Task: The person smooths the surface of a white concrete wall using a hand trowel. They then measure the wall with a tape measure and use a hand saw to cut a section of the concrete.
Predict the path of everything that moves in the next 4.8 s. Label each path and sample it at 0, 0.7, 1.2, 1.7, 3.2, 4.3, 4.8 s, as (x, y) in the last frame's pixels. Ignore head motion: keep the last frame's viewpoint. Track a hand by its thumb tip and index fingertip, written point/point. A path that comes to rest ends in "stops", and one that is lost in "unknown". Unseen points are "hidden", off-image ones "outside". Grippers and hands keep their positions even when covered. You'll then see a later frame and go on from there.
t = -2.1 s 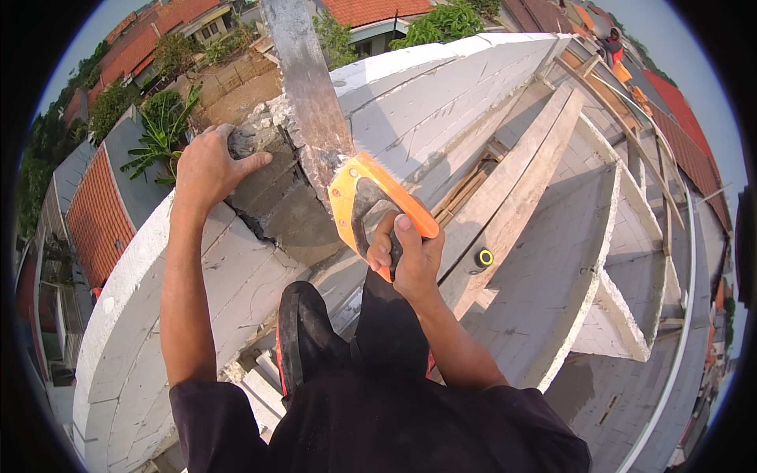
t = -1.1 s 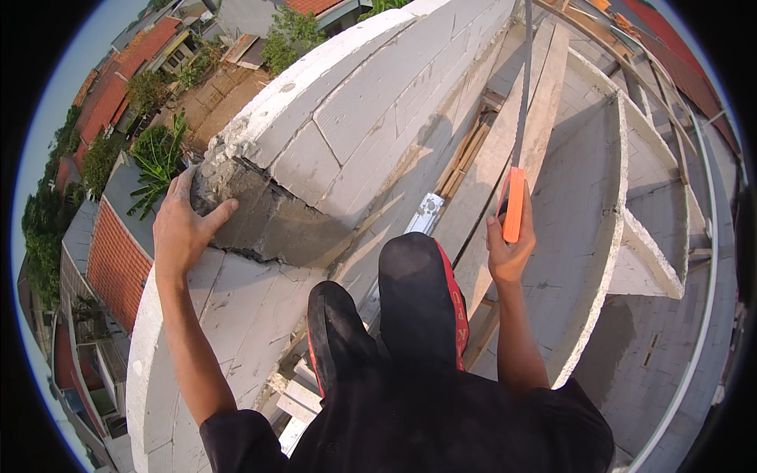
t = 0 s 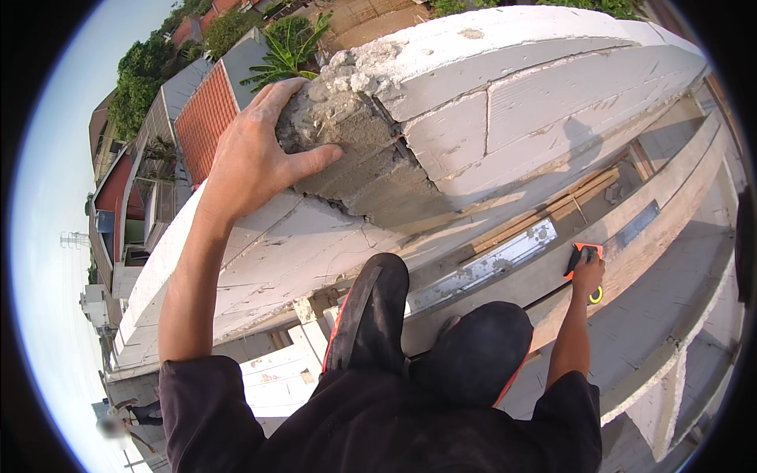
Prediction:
black and yellow tape measure: (595, 294) (596, 292) (575, 305) (327, 374) hidden hidden hidden
left hand: (333, 155)/(295, 86) (337, 141)/(294, 80) (218, 60)/(275, 63) (227, 160)/(226, 166) (249, 184)/(236, 173) (145, 392)/(157, 394) (133, 332)/(149, 324)
right hand: (583, 257)/(597, 252) (587, 285)/(606, 290) (604, 298)/(587, 273) (507, 284)/(402, 269) outside unknown

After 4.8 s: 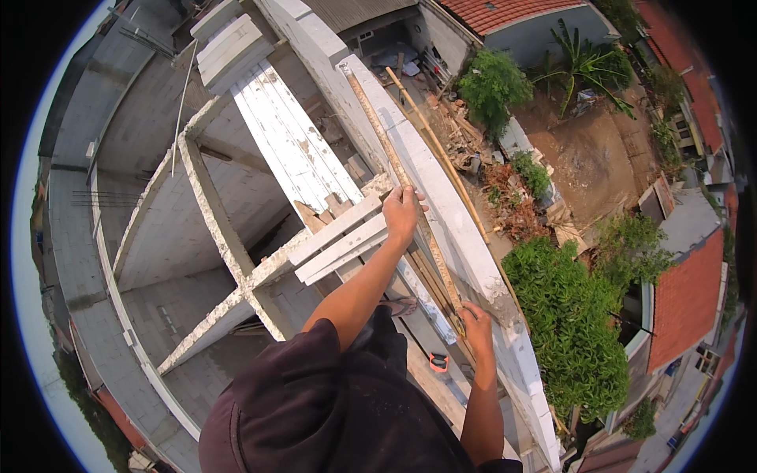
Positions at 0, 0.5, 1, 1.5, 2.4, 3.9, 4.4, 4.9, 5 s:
black and yellow tape measure: (466, 313) (470, 251) (469, 243) (465, 244) (514, 333) (500, 313) stops
left hand: (409, 184)/(413, 189) (395, 137)/(393, 144) (396, 135)/(392, 140) (395, 136)/(390, 144) (376, 120)/(374, 125) stops
right hand: (462, 312)/(462, 305) (465, 248)/(468, 242) (463, 240)/(466, 236) (460, 241)/(463, 237) (504, 324)/(511, 330) (492, 306)/(506, 313) stops

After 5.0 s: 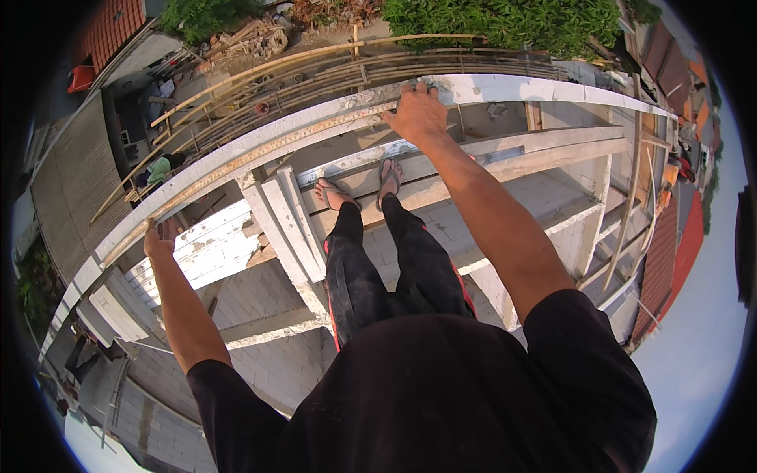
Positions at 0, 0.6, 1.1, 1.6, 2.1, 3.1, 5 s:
black and yellow tape measure: (408, 98) (404, 95) (400, 95) (400, 99) (395, 101) (476, 225) hidden
left hand: (150, 219)/(157, 218) (152, 219)/(160, 222) (364, 135)/(361, 148) (376, 118)/(365, 130) (373, 116)/(359, 127) (356, 113)/(349, 125) (357, 113)/(354, 129)
right hand: (386, 116)/(409, 94) (386, 116)/(398, 94) (387, 113)/(394, 97) (385, 116)/(395, 99) (385, 116)/(391, 106) (476, 221)/(467, 228) unknown

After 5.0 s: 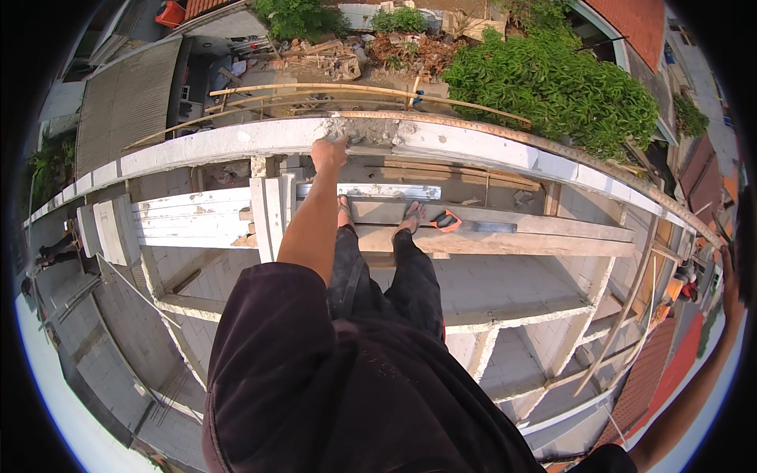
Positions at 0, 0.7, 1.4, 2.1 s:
black and yellow tape measure: (724, 250) (632, 227) (616, 203) (598, 188)
left hand: (343, 137)/(338, 150) (330, 142)/(320, 146) (334, 144)/(330, 139) (320, 136)/(313, 135)
right hand: (728, 251)/(730, 248) (625, 231)/(628, 229) (609, 207)/(615, 205) (584, 187)/(589, 187)

